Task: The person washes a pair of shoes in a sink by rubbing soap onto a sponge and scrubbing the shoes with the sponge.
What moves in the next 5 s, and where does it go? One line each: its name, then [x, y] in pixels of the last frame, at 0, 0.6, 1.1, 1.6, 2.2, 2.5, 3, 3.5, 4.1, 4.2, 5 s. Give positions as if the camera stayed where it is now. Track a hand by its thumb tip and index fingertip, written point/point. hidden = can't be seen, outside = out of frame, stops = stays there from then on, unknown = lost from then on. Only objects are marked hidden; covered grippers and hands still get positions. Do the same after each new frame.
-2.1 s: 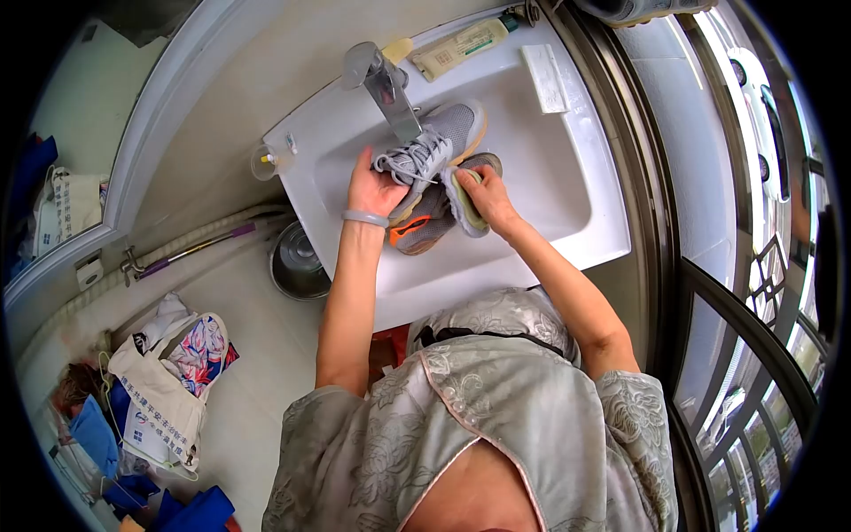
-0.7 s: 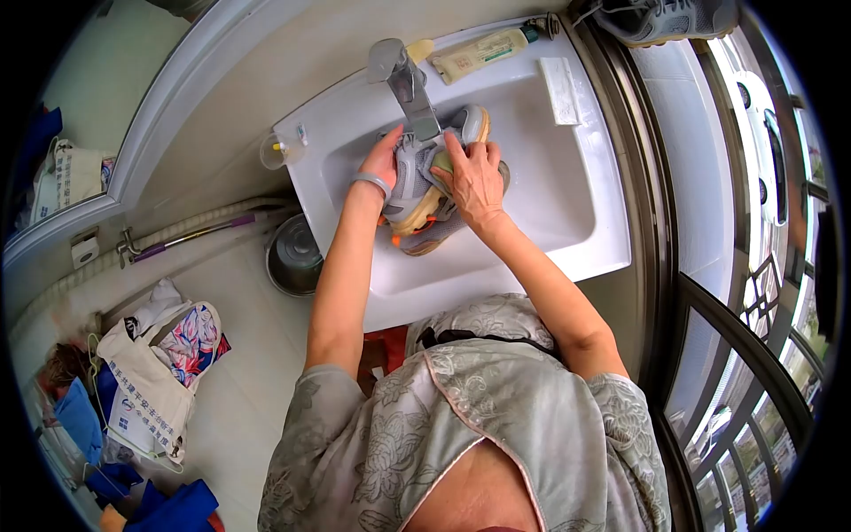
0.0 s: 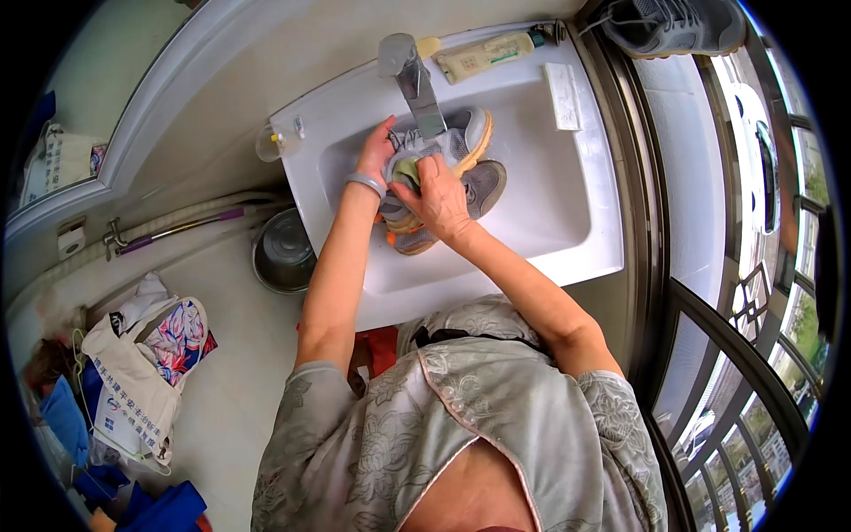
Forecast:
light gray sneaker with tan sole: [439, 157] [429, 176] [426, 177] [432, 178] [440, 179] [449, 164] [447, 161] [431, 177] [430, 163] [431, 163] [443, 175]
green-handled scrub sponge: [407, 173] [463, 129] [457, 137] [470, 130] [485, 133] [426, 177] [428, 178] [455, 148] [421, 182] [395, 219] [493, 113]
left hand: [395, 119]/[420, 125] [402, 132]/[422, 137] [397, 131]/[419, 138] [410, 144]/[426, 146] [428, 149]/[443, 152] [413, 132]/[440, 140] [404, 128]/[432, 134] [414, 145]/[418, 143] [410, 136]/[415, 138] [409, 138]/[413, 140] [428, 155]/[433, 148]
right hand: [397, 186]/[420, 171] [454, 139]/[474, 133] [447, 150]/[467, 140] [461, 138]/[483, 130] [473, 141]/[492, 133] [415, 188]/[439, 175] [418, 189]/[441, 177] [441, 160]/[461, 153] [415, 197]/[435, 185] [401, 227]/[418, 212] [487, 119]/[505, 112]

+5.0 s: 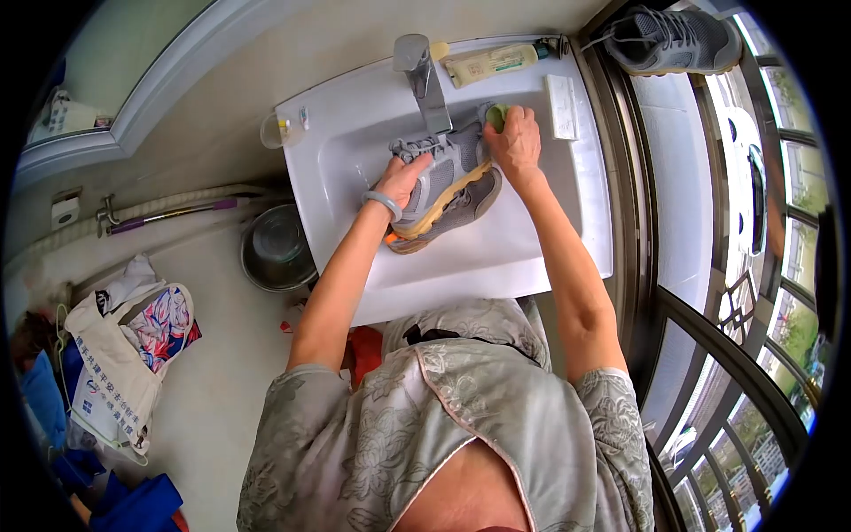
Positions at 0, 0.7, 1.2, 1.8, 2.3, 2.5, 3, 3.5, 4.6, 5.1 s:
light gray sneaker with tan sole: [441, 176] [450, 182] [444, 191] [438, 177] [433, 172] [431, 174] [432, 172] [432, 175] [425, 176] [436, 208]
green-handled scrub sponge: [495, 118] [490, 152] [477, 149] [497, 126] [483, 132] [473, 141] [491, 131] [482, 130] [532, 179] [488, 179]
left hand: [429, 154]/[434, 148] [457, 187]/[466, 180] [433, 178]/[450, 176] [419, 166]/[428, 163] [390, 151]/[423, 151] [393, 151]/[427, 150] [395, 148]/[429, 151] [396, 145]/[434, 148] [436, 178]/[439, 175] [447, 203]/[433, 201]
right hand: [488, 124]/[506, 118] [484, 163]/[501, 158] [470, 158]/[487, 155] [487, 131]/[505, 128] [477, 141]/[490, 135] [466, 147]/[483, 141] [482, 132]/[501, 134] [475, 133]/[494, 130] [529, 165]/[538, 176] [487, 168]/[488, 173]

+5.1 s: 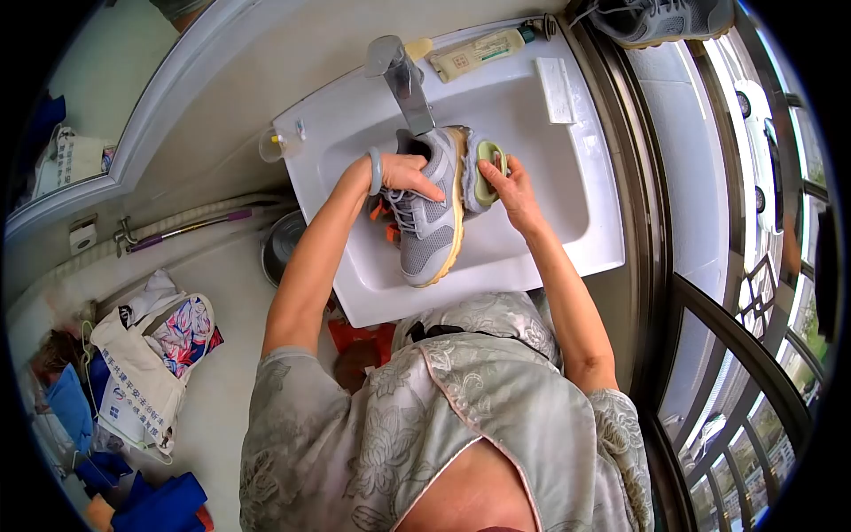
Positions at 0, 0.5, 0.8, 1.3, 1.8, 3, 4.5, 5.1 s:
green-handled scrub sponge: [484, 173] [470, 159] [467, 145] [446, 152] [451, 201] [477, 162] [454, 143] [434, 159]
left hand: [441, 201]/[430, 200] [444, 143]/[442, 147] [446, 156]/[447, 163] [435, 159]/[445, 156] [444, 158]/[454, 157] [485, 182]/[481, 170] [436, 163]/[434, 153] [433, 164]/[438, 156]
right hand: [480, 162]/[484, 166] [458, 171]/[483, 150] [459, 156]/[480, 139] [442, 171]/[458, 143] [448, 211]/[460, 180] [472, 172]/[477, 149] [447, 155]/[463, 118] [430, 174]/[440, 139]

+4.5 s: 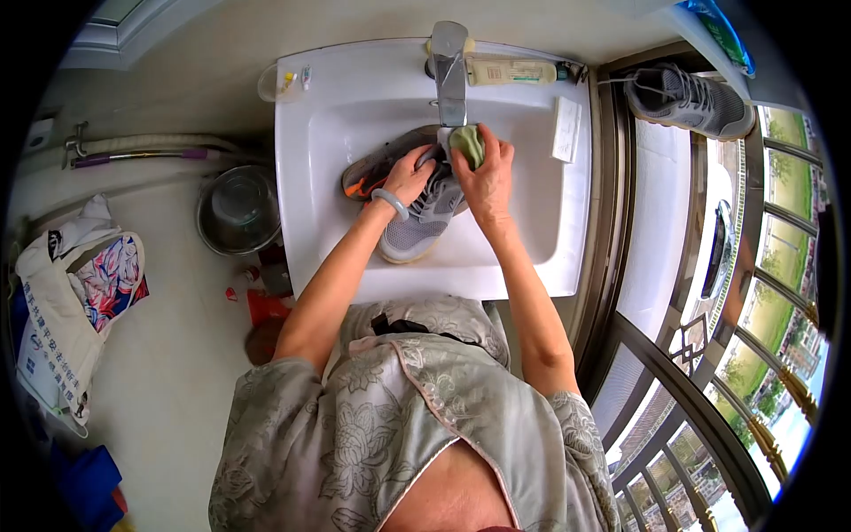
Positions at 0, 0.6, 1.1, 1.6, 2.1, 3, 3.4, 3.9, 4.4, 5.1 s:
light gray sneaker with tan sole: [423, 206] [424, 209] [428, 207] [448, 214] [456, 210] [434, 184] [431, 185] [429, 185] [426, 186] [415, 185]
green-handled scrub sponge: [465, 145] [440, 154] [470, 141] [496, 140] [511, 142] [503, 163] [478, 147] [466, 126] [455, 118] [478, 169]
left hand: [436, 158]/[433, 147] [431, 158]/[434, 152] [437, 157]/[434, 148] [432, 170]/[431, 164] [445, 177]/[433, 165] [426, 212]/[411, 155] [425, 211]/[411, 161] [422, 208]/[406, 158] [420, 206]/[410, 159] [394, 184]/[400, 164]
right hand: [455, 154]/[483, 126] [432, 167]/[453, 137] [461, 147]/[487, 125] [491, 137]/[513, 127] [504, 139]/[524, 134] [490, 174]/[521, 160] [468, 150]/[493, 135] [457, 129]/[482, 117] [439, 123]/[464, 111] [483, 156]/[470, 157]

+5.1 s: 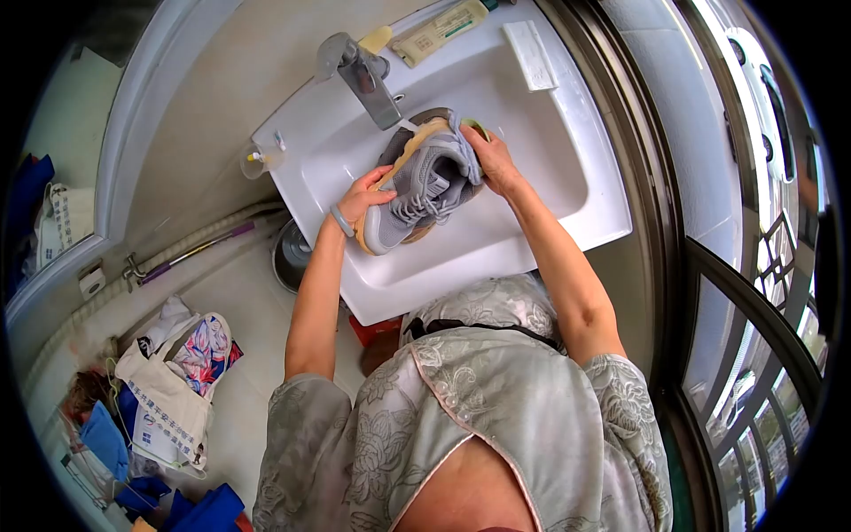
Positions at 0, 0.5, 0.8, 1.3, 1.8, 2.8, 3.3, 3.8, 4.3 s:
light gray sneaker with tan sole: [418, 182] [419, 190] [420, 189] [421, 188] [398, 189] [408, 181] [408, 196] [404, 199] [417, 203]
green-handled scrub sponge: [468, 140] [433, 166] [447, 137] [418, 172] [400, 158] [435, 107] [453, 133] [452, 131] [418, 110]
left hand: [394, 193]/[397, 169] [416, 199]/[406, 169] [414, 190]/[405, 162] [408, 186]/[399, 163] [391, 177]/[394, 163] [394, 179]/[399, 168] [392, 203]/[401, 194] [396, 161]/[390, 156] [397, 159]/[401, 145]
right hand: [462, 126]/[457, 131] [433, 181]/[435, 145] [442, 148]/[456, 116] [415, 187]/[422, 154] [400, 168]/[410, 135] [424, 125]/[438, 97] [442, 116]/[453, 115] [437, 126]/[461, 109] [409, 116]/[419, 100]

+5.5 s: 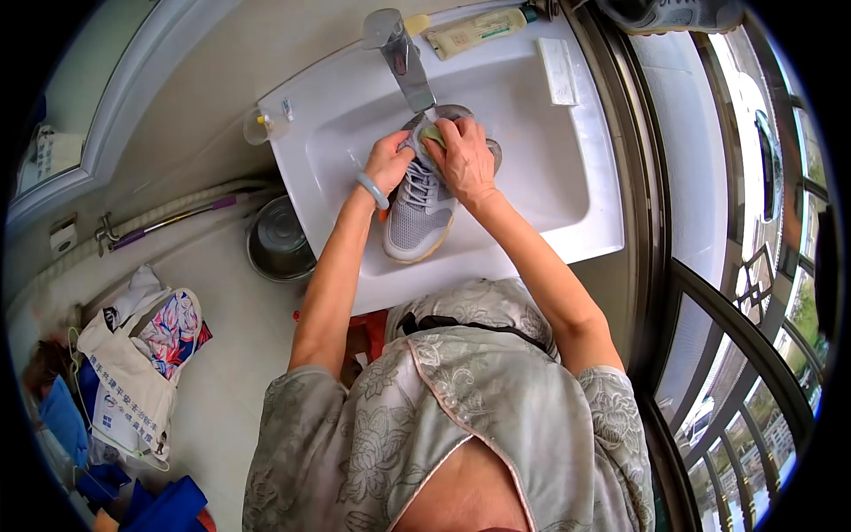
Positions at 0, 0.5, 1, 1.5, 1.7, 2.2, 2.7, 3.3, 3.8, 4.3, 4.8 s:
light gray sneaker with tan sole: [422, 199] [430, 192] [433, 188] [427, 192] [451, 155] [453, 163] [452, 170] [465, 179] [460, 174] [464, 175] [468, 173]
green-handled scrub sponge: [432, 138] [502, 139] [485, 117] [452, 114] [476, 99] [430, 129] [425, 131] [416, 132] [453, 114] [412, 132] [413, 128]
left hand: [418, 147]/[424, 136] [444, 127]/[438, 101] [466, 121]/[461, 118] [410, 103]/[399, 106] [391, 101]/[385, 114] [403, 126]/[398, 120] [394, 125]/[392, 124] [399, 119]/[399, 115] [415, 151]/[407, 138] [414, 146]/[414, 141] [417, 160]/[419, 154]
right hand: [428, 142]/[438, 126] [510, 117]/[502, 126] [493, 101]/[502, 115] [454, 95]/[468, 104] [476, 83]/[489, 89] [431, 124]/[449, 124] [431, 117]/[446, 116] [415, 138]/[433, 131] [457, 106]/[476, 110] [420, 128]/[434, 121] [415, 126]/[431, 122]

